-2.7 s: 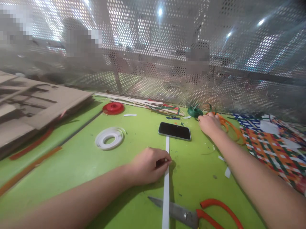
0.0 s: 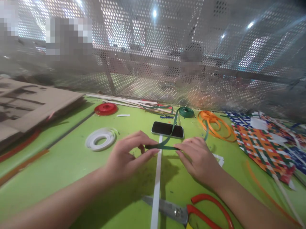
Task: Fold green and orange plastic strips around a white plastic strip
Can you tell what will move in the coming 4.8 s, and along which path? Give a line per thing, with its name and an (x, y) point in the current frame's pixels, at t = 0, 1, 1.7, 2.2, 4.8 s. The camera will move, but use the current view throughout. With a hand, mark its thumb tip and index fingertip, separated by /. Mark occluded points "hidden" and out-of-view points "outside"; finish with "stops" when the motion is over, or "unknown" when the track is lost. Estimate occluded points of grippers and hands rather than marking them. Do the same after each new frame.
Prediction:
green plastic strip: (163, 146) (172, 153) (172, 150) (182, 156) (184, 136)
left hand: (157, 151)/(159, 146) (166, 180)/(171, 184) (168, 202)/(181, 198) (169, 186)/(175, 164) unknown
right hand: (179, 152)/(174, 147) (175, 145)/(168, 151) (179, 146)/(176, 147) (192, 135)/(188, 134) (224, 118)/(228, 119)

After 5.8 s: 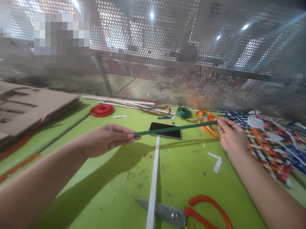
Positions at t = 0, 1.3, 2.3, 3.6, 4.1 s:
green plastic strip: (176, 128) (161, 126) (172, 144) (175, 140) (174, 134)
left hand: (131, 135)/(136, 136) (137, 132)/(145, 131) (156, 156)/(162, 156) (148, 155)/(145, 166) (145, 144)/(143, 148)
right hand: (218, 119)/(223, 120) (197, 129)/(191, 134) (191, 129)/(188, 130) (209, 123)/(211, 124) (209, 122)/(216, 127)

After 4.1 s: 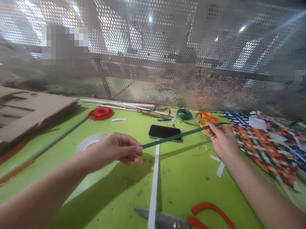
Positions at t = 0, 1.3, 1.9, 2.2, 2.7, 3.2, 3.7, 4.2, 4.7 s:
left hand: (145, 148)/(143, 152) (140, 144)/(134, 149) (139, 142)/(128, 147) (140, 141)/(137, 141) (138, 142)/(139, 143) (140, 143)/(138, 147) (139, 146)/(139, 149) (139, 142)/(136, 146) (141, 145)/(134, 152)
right hand: (210, 124)/(218, 129) (211, 124)/(217, 127) (211, 126)/(216, 127) (210, 126)/(217, 126) (210, 126)/(216, 126) (211, 125)/(217, 125) (215, 125)/(221, 125) stops

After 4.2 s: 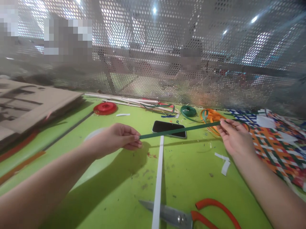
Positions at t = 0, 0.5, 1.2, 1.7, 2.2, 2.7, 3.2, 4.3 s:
green plastic strip: (180, 130) (182, 131) (190, 122) (192, 124) (189, 132) (185, 130) (186, 131) (182, 127)
left hand: (143, 137)/(140, 141) (145, 140)/(138, 146) (143, 132)/(136, 142) (147, 139)/(143, 127) (152, 149)/(148, 151) (147, 137)/(149, 138) (147, 142)/(136, 150) (141, 129)/(130, 141)
right hand: (221, 121)/(228, 122) (223, 121)/(230, 122) (227, 121)/(234, 123) (232, 117)/(237, 116) (233, 118)/(240, 116) (226, 120)/(232, 121) (227, 120)/(236, 121) (223, 121)/(229, 123)

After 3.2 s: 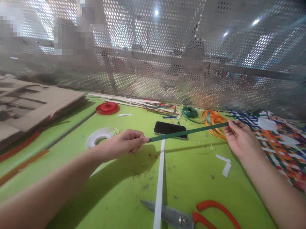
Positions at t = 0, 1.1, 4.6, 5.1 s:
green plastic strip: (187, 132) (184, 128) (146, 193) (145, 196)
scissors with red and yellow handles: (188, 220) (188, 220) (204, 176) (205, 177)
left hand: (149, 142)/(138, 150) (144, 130)/(133, 141) (180, 148)/(182, 158) (180, 151)/(183, 162)
right hand: (228, 122)/(237, 123) (224, 122)/(231, 125) (209, 195)/(192, 172) (206, 194)/(191, 174)

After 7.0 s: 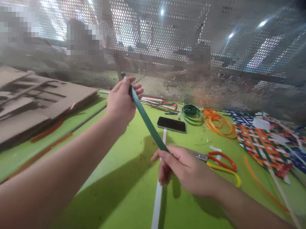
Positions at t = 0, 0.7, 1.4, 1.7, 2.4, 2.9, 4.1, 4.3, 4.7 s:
green plastic strip: (147, 122) (153, 138) (149, 144) (151, 140) (162, 112) (198, 142) (187, 154) (191, 172) (187, 174)
left hand: (129, 81)/(135, 80) (132, 102)/(130, 100) (124, 101)/(114, 100) (126, 99)/(116, 100) (136, 94)/(153, 107) (161, 132)/(161, 138) (167, 144)/(168, 142) (167, 140)/(171, 130) (170, 133)/(172, 123)
right hand: (159, 151)/(153, 162) (170, 171)/(185, 191) (166, 175)/(182, 188) (164, 178)/(167, 185) (180, 169)/(175, 167) (184, 167)/(189, 169) (200, 198)/(202, 199) (199, 207)/(201, 205) (196, 211)/(199, 211)

